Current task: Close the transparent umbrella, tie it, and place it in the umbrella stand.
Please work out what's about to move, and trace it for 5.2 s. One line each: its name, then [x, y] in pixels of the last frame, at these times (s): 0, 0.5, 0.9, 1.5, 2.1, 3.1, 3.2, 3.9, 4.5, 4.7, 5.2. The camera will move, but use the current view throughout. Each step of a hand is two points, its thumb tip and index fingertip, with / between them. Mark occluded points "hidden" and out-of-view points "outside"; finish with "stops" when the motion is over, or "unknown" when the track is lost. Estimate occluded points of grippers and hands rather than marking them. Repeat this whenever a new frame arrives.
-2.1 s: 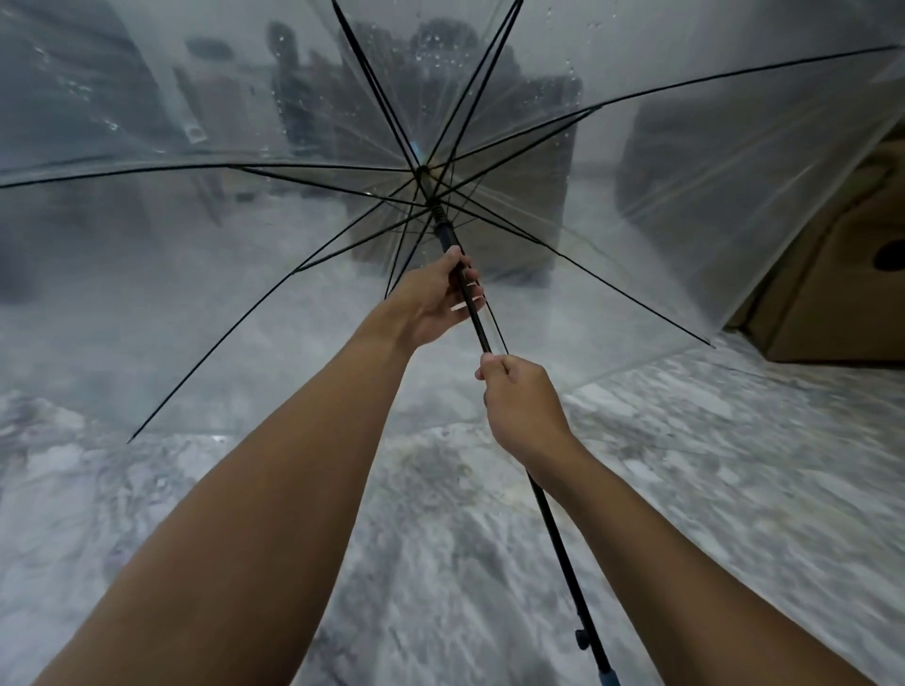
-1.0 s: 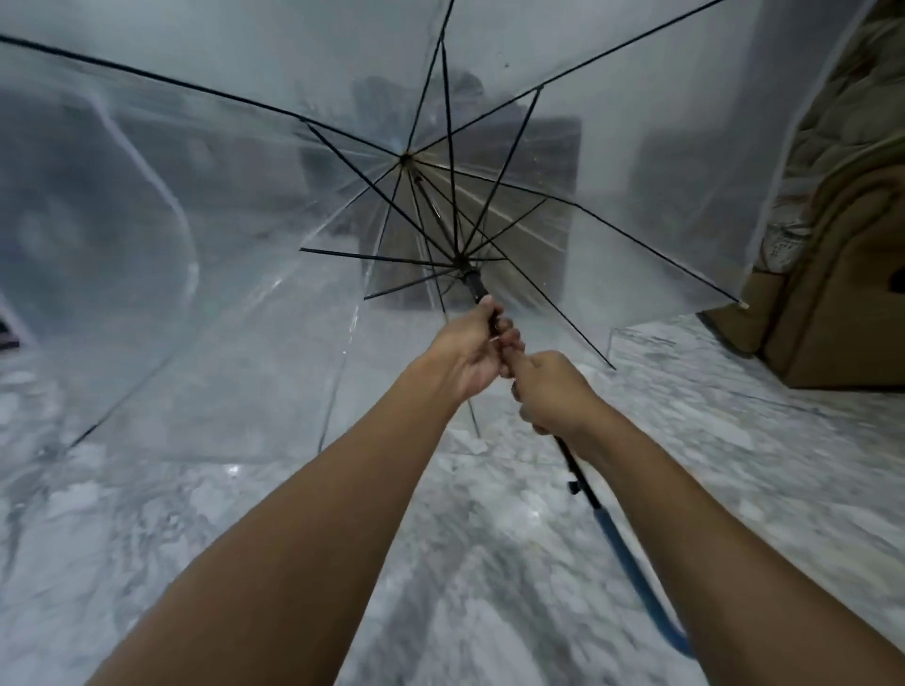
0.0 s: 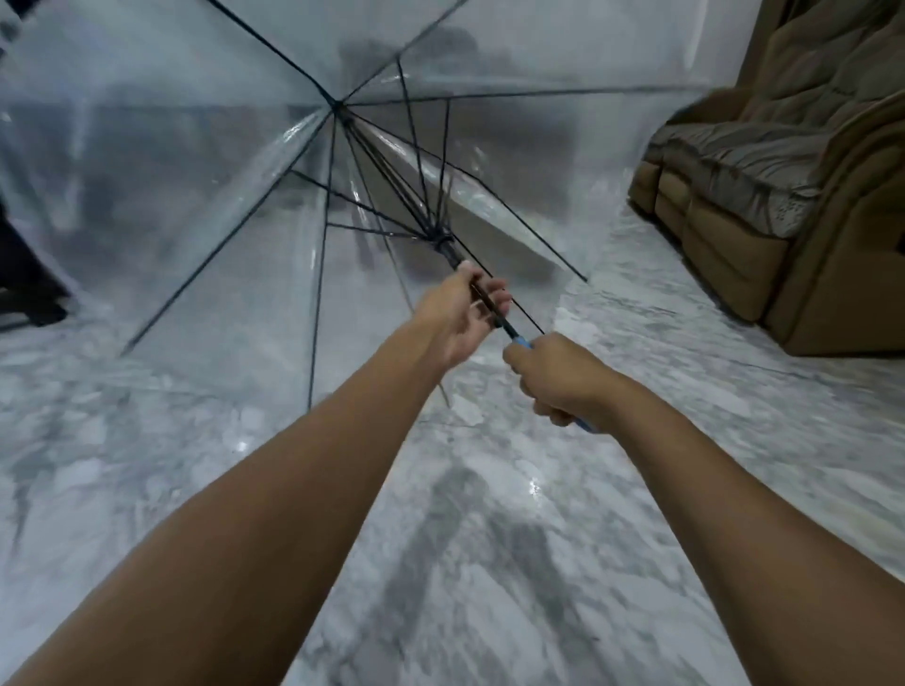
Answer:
transparent umbrella with blue handle: [403, 205] [472, 199] [454, 199] [428, 195] [467, 218] [519, 203] [501, 207] [465, 204] hidden hidden hidden
left hand: [469, 271]/[482, 283] [504, 280]/[517, 284] [492, 281]/[501, 278] [464, 246]/[478, 256] [497, 278]/[512, 290] [456, 242]/[477, 223] [403, 212]/[426, 141] [458, 236]/[436, 185] unknown
right hand: [511, 355]/[527, 367] [507, 349]/[523, 367] [505, 337]/[507, 368] [499, 337]/[504, 368] [506, 327]/[509, 354] [582, 306]/[593, 332] [585, 299]/[602, 327] [650, 174]/[670, 192] unknown

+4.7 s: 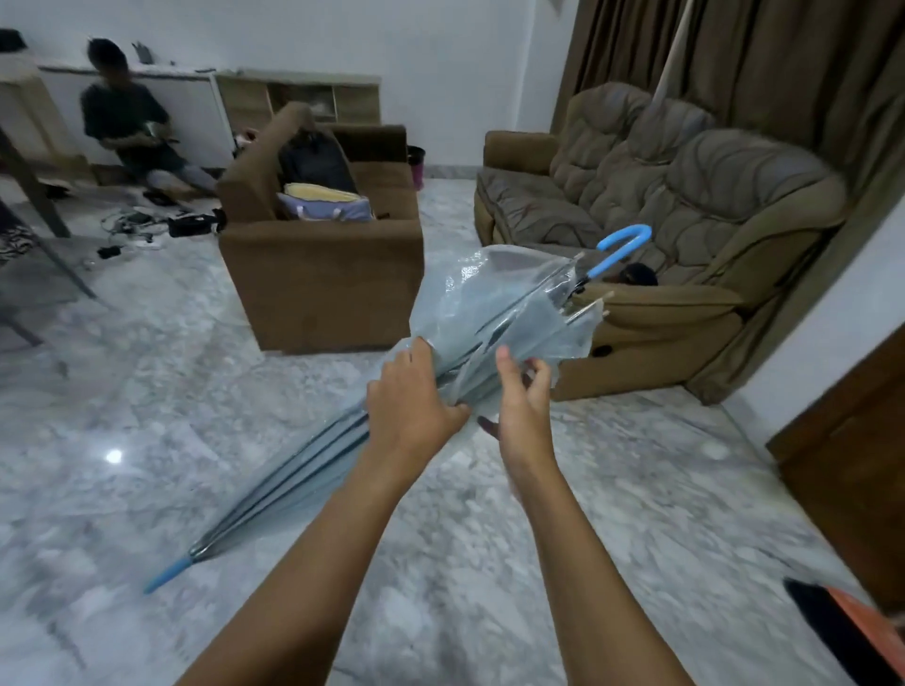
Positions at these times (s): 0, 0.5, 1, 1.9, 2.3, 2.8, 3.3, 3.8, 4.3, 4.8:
transparent umbrella with blue handle: [417, 389] [480, 420] [557, 436] outside outside outside outside outside stops
left hand: [468, 402]/[432, 369] [472, 399]/[463, 359] [604, 443]/[584, 337] outside/[898, 340] outside outside outside outside outside outside
right hand: [496, 343]/[510, 352] [558, 355]/[561, 343] [654, 358]/[707, 353] outside outside outside outside outside outside outside

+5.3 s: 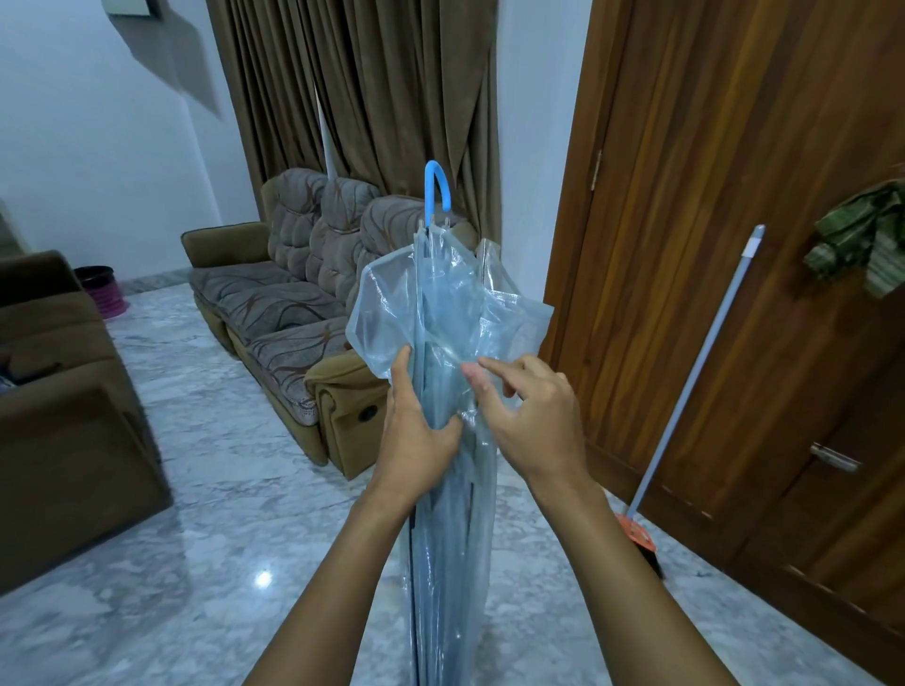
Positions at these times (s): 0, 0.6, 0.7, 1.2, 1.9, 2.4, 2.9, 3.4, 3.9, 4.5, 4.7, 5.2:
transparent umbrella with blue handle: [450, 450] [458, 451] [463, 451] [467, 453] [476, 449] [473, 437] [459, 451] [449, 438] [460, 438] [444, 434] [445, 433] [461, 442]
left hand: [468, 412]/[411, 339] [469, 410]/[421, 328] [477, 413]/[428, 328] [481, 411]/[428, 327] [476, 414]/[430, 341] [472, 384]/[424, 348] [485, 438]/[467, 376] [452, 426]/[435, 359] [464, 402]/[446, 351] [473, 404]/[442, 366] [452, 391]/[423, 360] [456, 360]/[382, 302]
right hand: [468, 367]/[473, 360] [486, 384]/[484, 386] [494, 384]/[493, 392] [507, 363]/[487, 399] [513, 381]/[506, 391] [500, 368]/[494, 377] [482, 369]/[479, 399] [495, 373]/[493, 393] [508, 351]/[509, 360] [476, 350]/[480, 372] [459, 359]/[455, 381] [466, 365]/[479, 390]

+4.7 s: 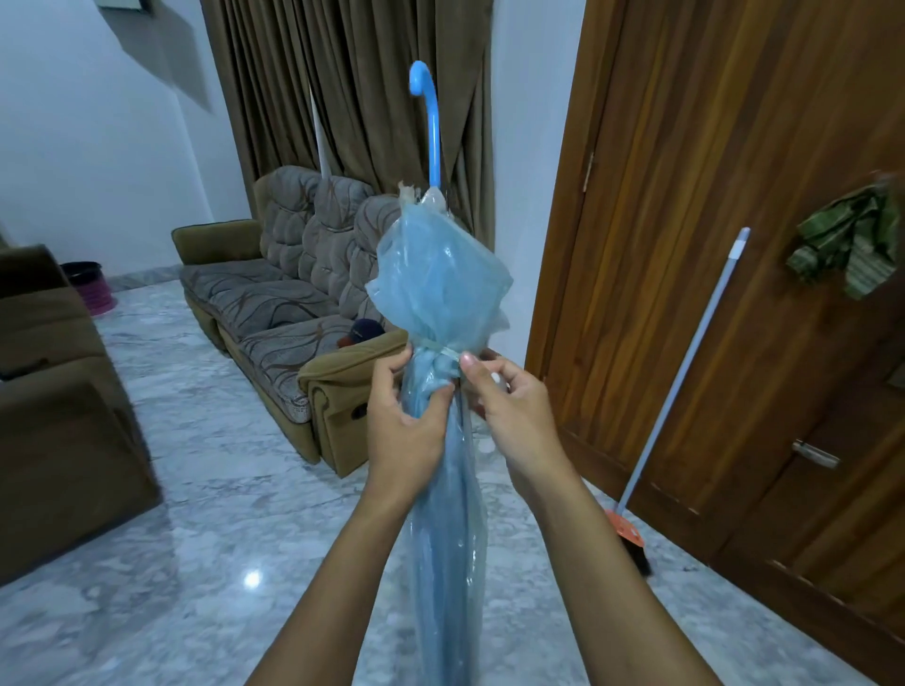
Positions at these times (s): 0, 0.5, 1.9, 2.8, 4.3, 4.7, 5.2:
transparent umbrella with blue handle: [441, 421] [456, 430] [464, 444] [488, 429] [466, 399] [464, 408] [452, 402]
left hand: [448, 382]/[420, 352] [453, 350]/[381, 294] [460, 291]/[453, 287] [493, 375]/[493, 363] [489, 401]/[485, 349] [484, 393]/[467, 332] [487, 378]/[474, 314]
right hand: [455, 350]/[450, 372] [462, 357]/[474, 380] [462, 377]/[481, 401] [508, 351]/[519, 376] [508, 329]/[513, 340] [494, 323]/[499, 336] [493, 320]/[487, 319]

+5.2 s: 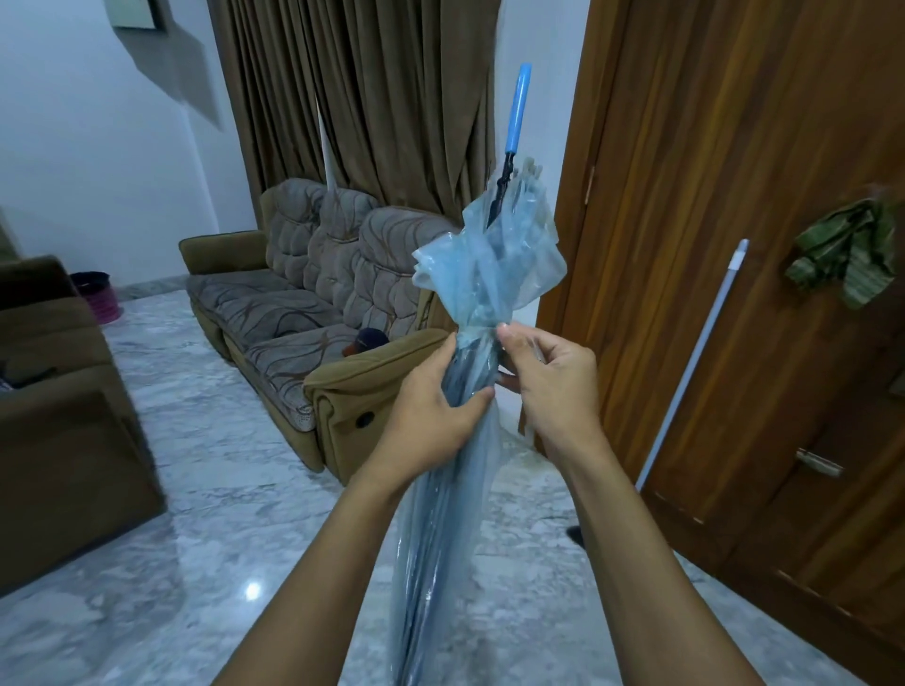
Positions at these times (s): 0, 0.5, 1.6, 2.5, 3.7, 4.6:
transparent umbrella with blue handle: [462, 407] [475, 415] [556, 403] [652, 428] outside outside
left hand: [497, 384]/[484, 323] [492, 393]/[475, 334] [564, 376]/[582, 351] [666, 410]/[678, 379] outside outside
right hand: [502, 328]/[495, 327] [510, 341]/[497, 346] [592, 340]/[585, 349] [705, 385]/[692, 397] outside outside

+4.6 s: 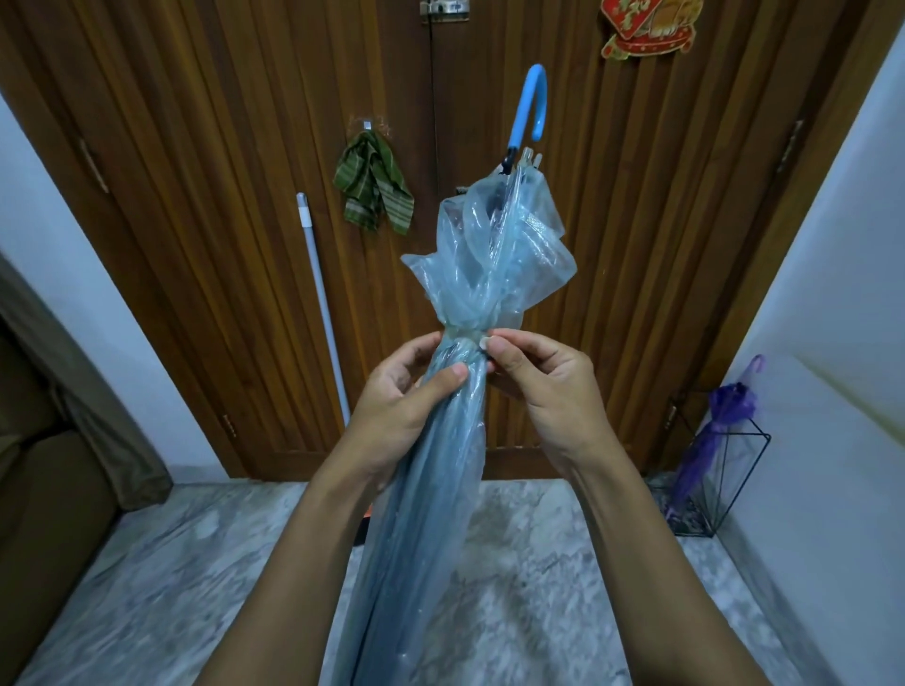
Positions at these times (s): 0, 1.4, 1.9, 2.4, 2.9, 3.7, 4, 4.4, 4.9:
transparent umbrella with blue handle: [445, 413] [442, 431] [453, 433] [465, 426] [459, 430] [447, 437] [450, 438] [458, 430] [461, 432]
left hand: [467, 372]/[460, 339] [474, 378]/[466, 338] [482, 383]/[480, 344] [485, 373]/[477, 344] [485, 381]/[476, 348] [469, 388]/[462, 346] [483, 383]/[478, 344] [493, 381]/[496, 338] [493, 383]/[509, 346]
right hand: [488, 345]/[484, 335] [498, 351]/[481, 344] [502, 354]/[475, 344] [504, 351]/[513, 350] [499, 366]/[496, 354] [501, 364]/[489, 360] [508, 367]/[494, 360] [510, 368]/[504, 358] [500, 365]/[489, 353]

